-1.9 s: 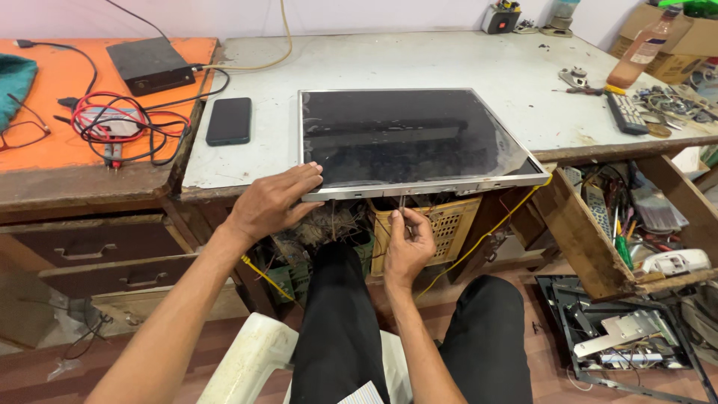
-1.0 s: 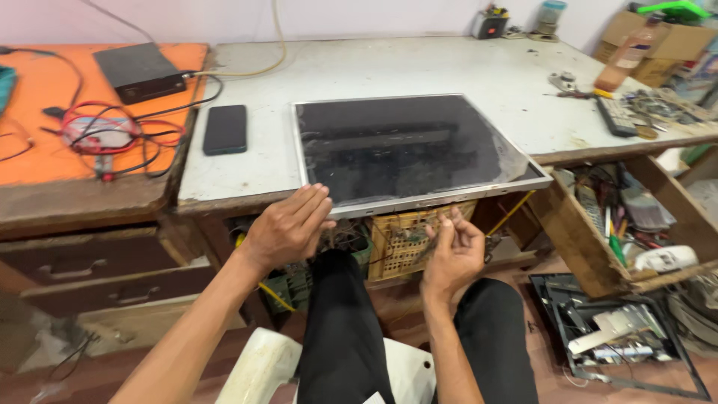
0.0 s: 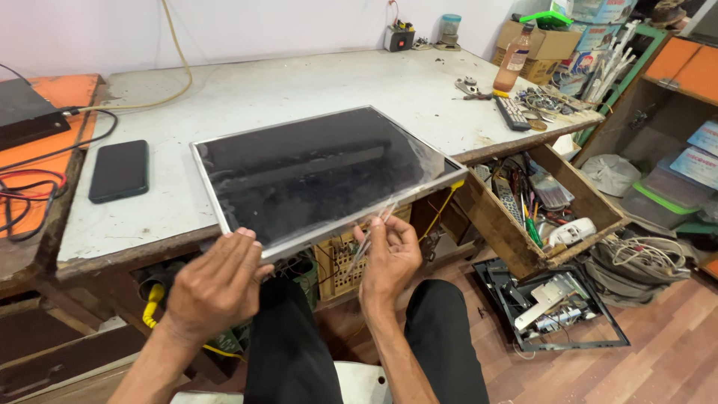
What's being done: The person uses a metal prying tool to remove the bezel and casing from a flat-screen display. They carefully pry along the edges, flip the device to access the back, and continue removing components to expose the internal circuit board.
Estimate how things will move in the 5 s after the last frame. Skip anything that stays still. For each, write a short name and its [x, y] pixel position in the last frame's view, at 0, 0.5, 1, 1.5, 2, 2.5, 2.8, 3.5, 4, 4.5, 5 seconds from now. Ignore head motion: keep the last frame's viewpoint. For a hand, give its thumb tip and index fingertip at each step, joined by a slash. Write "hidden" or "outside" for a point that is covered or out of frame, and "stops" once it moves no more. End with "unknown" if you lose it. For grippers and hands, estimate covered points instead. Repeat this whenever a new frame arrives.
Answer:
metal-framed LCD panel: [323, 172] [324, 161] [324, 158] [326, 164] [327, 164] [347, 159] stops
metal tweezers (prying tool): [371, 236] [390, 219] [376, 251] [335, 269] [353, 267] [397, 272] [387, 264] [380, 266] stops
left hand: [265, 259]/[256, 242] [316, 254]/[301, 236] [327, 259]/[323, 227] [315, 256]/[312, 230] [314, 250]/[309, 224] [368, 249]/[369, 219] [352, 243]/[359, 217] [348, 240]/[361, 218] [348, 240]/[362, 219] [347, 242]/[362, 218] [358, 249]/[367, 222]
right hand: [378, 220]/[380, 218] [400, 193]/[403, 193] [386, 232]/[387, 229] [335, 273]/[338, 267] [360, 255]/[361, 249] [414, 242]/[417, 239] [389, 266]/[393, 263] [376, 267]/[380, 265] stops

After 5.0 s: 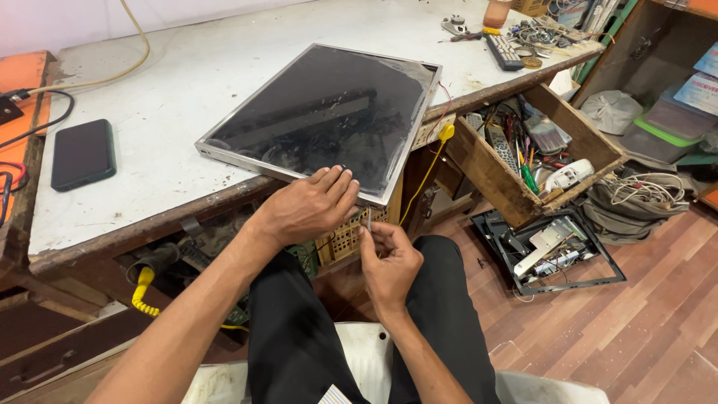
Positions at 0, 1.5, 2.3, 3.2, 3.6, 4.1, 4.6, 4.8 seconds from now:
metal tweezers (prying tool): [369, 222] [382, 228] [387, 225] [388, 222] [388, 224] [388, 225] hidden hidden
left hand: [347, 209]/[353, 180] [362, 209]/[369, 184] [369, 208]/[372, 184] [371, 212]/[373, 186] [372, 212]/[372, 185] [374, 214]/[372, 185] [303, 196]/[309, 157] [288, 184]/[284, 146]
right hand: [365, 228]/[368, 223] [380, 233]/[380, 230] [379, 229]/[391, 217] [380, 223]/[387, 213] [378, 226]/[386, 213] [379, 226]/[385, 213] [401, 224]/[404, 214] [405, 202]/[410, 189]

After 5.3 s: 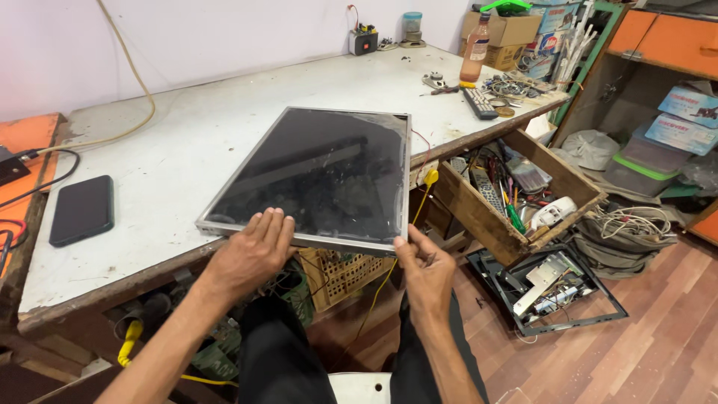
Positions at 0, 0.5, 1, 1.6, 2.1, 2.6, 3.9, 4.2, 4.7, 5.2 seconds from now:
metal-framed LCD panel: [323, 172] [337, 176] [343, 177] [340, 177] [335, 178] [339, 176] [339, 181] stops
metal tweezers (prying tool): hidden [474, 238] [392, 296] [365, 271] [366, 271] [374, 269] stops
left hand: [292, 247]/[286, 214] [345, 257]/[335, 229] [321, 259]/[314, 234] [320, 257]/[330, 227] [321, 255]/[327, 226] [320, 248]/[328, 225] [324, 253]/[338, 226] stops
right hand: [398, 240]/[408, 223] [453, 221]/[446, 214] [384, 290]/[383, 258] [367, 279]/[355, 268] [365, 279]/[355, 270] [371, 279]/[367, 267] [367, 274]/[370, 267] stops

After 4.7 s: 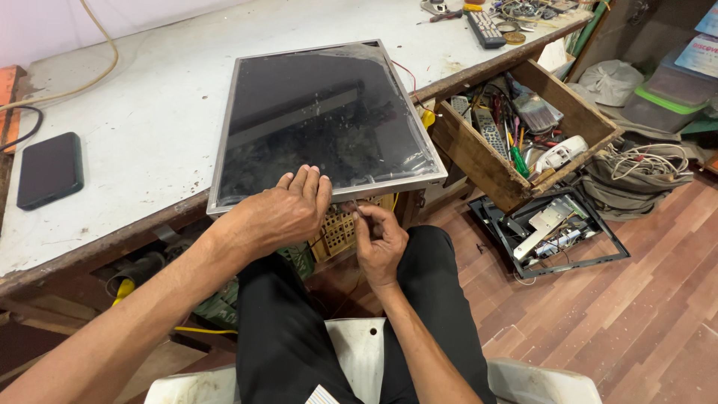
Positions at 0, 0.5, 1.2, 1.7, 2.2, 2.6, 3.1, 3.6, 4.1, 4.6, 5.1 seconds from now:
metal tweezers (prying tool): [361, 215] [358, 216] [360, 220] [358, 222] [382, 222] [403, 217] [403, 217] [403, 212] [405, 215] [412, 217] [412, 209]
left hand: [303, 199]/[321, 171] [302, 200]/[320, 169] [296, 202]/[319, 171] [324, 205]/[340, 169] [345, 201]/[360, 168] [363, 194]/[375, 164] [364, 191]/[376, 164] [364, 190]/[377, 162] [373, 189]/[380, 161] stops
right hand: [358, 214]/[360, 209] [354, 216]/[357, 210] [353, 217]/[358, 210] [354, 222]/[360, 213] [381, 224]/[386, 217] [396, 216]/[402, 201] [397, 215]/[403, 200] [398, 212]/[403, 199] [402, 212]/[405, 200] [409, 214]/[409, 201] [414, 220]/[416, 206]

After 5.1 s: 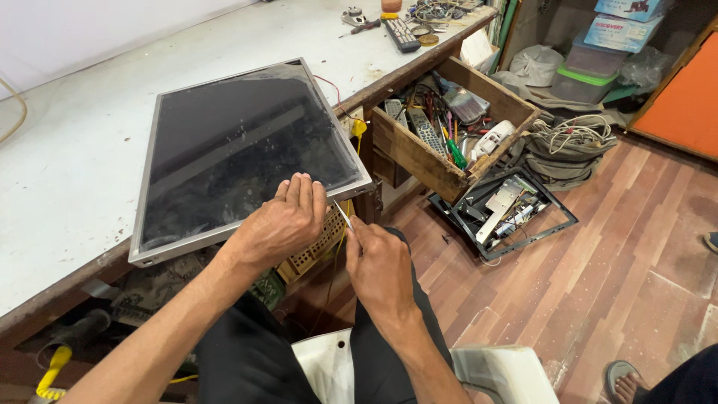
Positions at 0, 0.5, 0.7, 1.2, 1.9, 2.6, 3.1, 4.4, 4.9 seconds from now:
metal-framed LCD panel: [241, 151] [239, 153] [238, 152] [240, 154] [232, 141] [218, 135] [208, 137] [218, 128] outside
metal tweezers (prying tool): [346, 219] [372, 238] [373, 236] [375, 236] [350, 210] [350, 185] [211, 264] [321, 201] [297, 36]
left hand: [307, 207]/[312, 179] [307, 206]/[311, 179] [308, 204]/[311, 178] [310, 206]/[312, 181] [191, 253]/[161, 206] [180, 243]/[152, 216] [174, 245]/[154, 219] [185, 243]/[161, 208] outside
right hand: [348, 229]/[349, 215] [360, 228]/[357, 227] [366, 221]/[362, 222] [363, 216]/[362, 218] [348, 204]/[345, 201] [354, 169]/[354, 169] [214, 270]/[214, 259] [318, 177]/[309, 152] [300, 19]/outside

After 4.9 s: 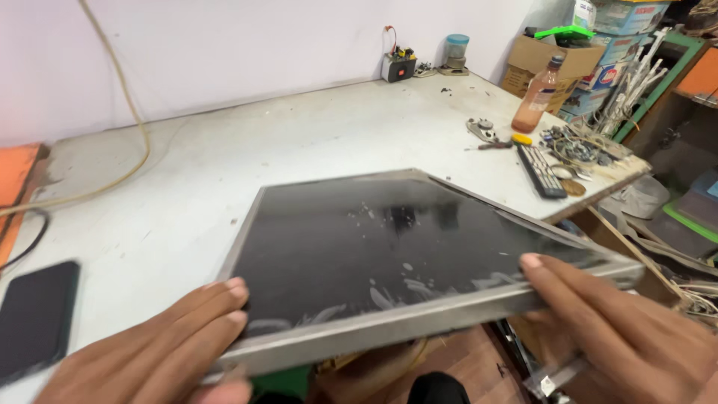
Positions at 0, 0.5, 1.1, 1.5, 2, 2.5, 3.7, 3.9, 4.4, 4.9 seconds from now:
metal-framed LCD panel: [387, 247] [340, 73] [347, 40] [343, 41] [358, 34] [369, 38] [374, 19] [377, 18] stops
metal tweezers (prying tool): [558, 377] [487, 90] outside outside [406, 23] [477, 9] [535, 20] [532, 14] [517, 19] [516, 24]
left hand: [251, 375]/[236, 316] [207, 90]/[202, 69] [274, 28]/[267, 24] [279, 28]/[278, 22] [287, 24]/[283, 17] [308, 21]/[306, 17] outside/[437, 6] outside/[438, 10] stops
right hand: [548, 329]/[536, 265] [475, 83]/[454, 45] [422, 13]/outside [416, 11]/outside [405, 35]/[412, 8] [469, 3]/outside [506, 18]/[508, 4] [504, 13]/outside [492, 18]/[497, 3] [480, 17]/outside

